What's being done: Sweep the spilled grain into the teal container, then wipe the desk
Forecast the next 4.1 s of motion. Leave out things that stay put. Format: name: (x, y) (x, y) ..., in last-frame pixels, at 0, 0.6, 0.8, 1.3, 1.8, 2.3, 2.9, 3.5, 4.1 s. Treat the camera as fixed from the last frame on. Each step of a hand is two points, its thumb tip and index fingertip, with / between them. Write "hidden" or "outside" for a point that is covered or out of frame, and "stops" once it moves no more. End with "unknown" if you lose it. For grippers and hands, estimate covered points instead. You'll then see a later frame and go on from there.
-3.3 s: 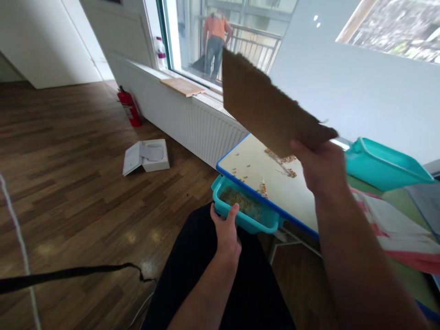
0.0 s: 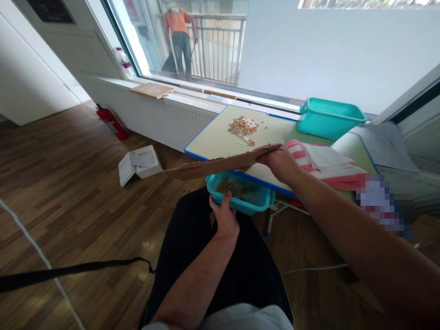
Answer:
brown cardboard piece: (220, 165) (223, 162) (223, 162) (222, 157) (304, 156) (297, 174) (263, 164) (261, 161) (264, 167)
teal container with grain: (239, 192) (241, 193) (241, 193) (241, 193) (248, 196) (246, 195) (234, 190) (230, 188) (231, 188)
left hand: (228, 191)/(213, 191) (230, 192)/(214, 191) (230, 192)/(214, 191) (230, 191)/(214, 191) (239, 196)/(221, 193) (236, 195)/(219, 192) (222, 189)/(208, 189) stops
right hand: (253, 157)/(256, 155) (261, 161)/(258, 159) (261, 162)/(258, 157) (261, 166)/(260, 161) (319, 195)/(319, 205) (305, 213)/(308, 231) (276, 197)/(275, 198) (285, 181)/(285, 176) (286, 185)/(289, 176)

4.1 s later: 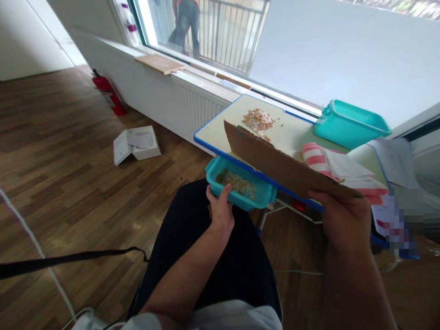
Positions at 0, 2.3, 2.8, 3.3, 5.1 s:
brown cardboard piece: (283, 168) (297, 176) (313, 168) (353, 95) hidden
teal container with grain: (240, 184) (240, 185) (240, 184) (227, 180) (211, 177)
left hand: (229, 184)/(212, 182) (229, 184)/(212, 181) (227, 184)/(212, 182) (217, 180)/(206, 178) (201, 176)/(197, 174)
right hand: (307, 191)/(311, 182) (324, 200)/(329, 191) (340, 188)/(355, 187) (346, 136)/(341, 141) unknown

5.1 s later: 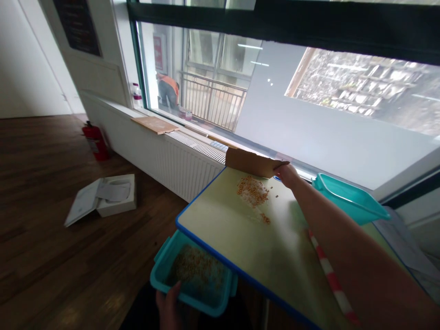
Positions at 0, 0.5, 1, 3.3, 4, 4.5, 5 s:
brown cardboard piece: hidden hidden (251, 169) (229, 165) (222, 182) (222, 202) (223, 213)
teal container with grain: (195, 273) (202, 279) (203, 279) (181, 265) (189, 271) (191, 269) (201, 276)
spilled grain: (253, 192) (253, 192) (253, 192) (253, 192) (249, 196) (243, 205) (247, 211)
left hand: (179, 277)/(174, 268) (187, 281)/(179, 269) (185, 282)/(179, 270) (155, 256)/(149, 246) (162, 260)/(151, 252) (162, 256)/(151, 251) (172, 262)/(159, 258)

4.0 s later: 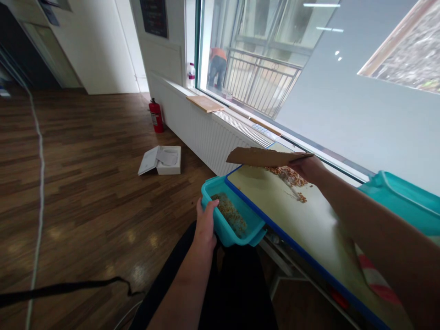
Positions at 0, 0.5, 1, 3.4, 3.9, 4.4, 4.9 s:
brown cardboard piece: (265, 158) (265, 172) (266, 179) (354, 223) (331, 210) (306, 199) (293, 196)
teal container with grain: (232, 214) (233, 213) (240, 220) (245, 227) (242, 225) (238, 221) (238, 218)
spilled grain: (289, 176) (283, 180) (287, 184) (294, 178) (290, 178) (278, 178) (269, 185)
left hand: (216, 199)/(205, 195) (217, 196)/(205, 195) (223, 203)/(210, 201) (231, 214)/(216, 211) (229, 212)/(213, 209) (225, 209)/(209, 207) (226, 207)/(207, 206)
right hand: (289, 163)/(289, 155) (292, 170)/(291, 167) (295, 176)/(290, 175) (368, 255)/(370, 259) (338, 243)/(340, 253) (310, 228)/(314, 240) (296, 226)/(299, 240)

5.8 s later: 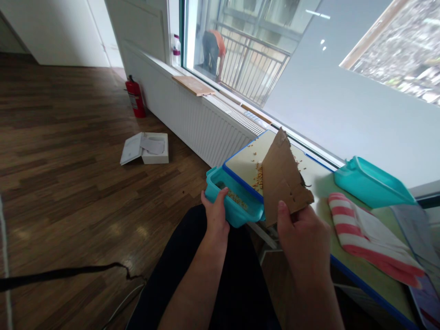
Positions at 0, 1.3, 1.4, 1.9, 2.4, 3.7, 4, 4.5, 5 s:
brown cardboard piece: (282, 177) (275, 117) (273, 119) (265, 128) (259, 135) (260, 160) (262, 166) (264, 177) (268, 192)
teal container with grain: (234, 198) (230, 194) (229, 192) (228, 190) (229, 193) hidden (237, 206) (249, 216) (256, 223)
spilled grain: (259, 176) (281, 159) (281, 159) (281, 159) (281, 159) (253, 171) (253, 172) (268, 166) (284, 163)
left hand: (225, 187)/(203, 190) (220, 183)/(200, 186) (219, 182)/(200, 184) stops
right hand: (282, 203)/(285, 217) (290, 138)/(294, 134) unknown

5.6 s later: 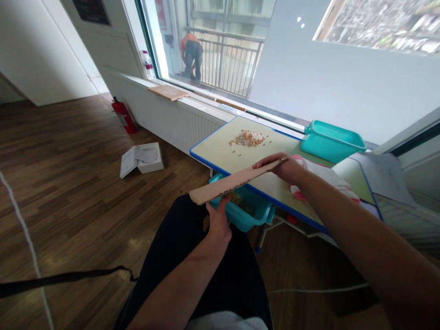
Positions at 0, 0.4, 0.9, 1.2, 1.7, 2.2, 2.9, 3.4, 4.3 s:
brown cardboard piece: (236, 181) (245, 193) (260, 188) (275, 189) (305, 192) (289, 191) (272, 182) (260, 184) (205, 146)
teal container with grain: (243, 205) (254, 213) (255, 213) (255, 212) (251, 208) (247, 206) (235, 198) (228, 195) (223, 192)
left hand: (228, 195)/(214, 193) (239, 201)/(223, 198) unknown
right hand: (260, 168)/(257, 168) (272, 178)/(269, 178) (293, 181)/(285, 179) unknown

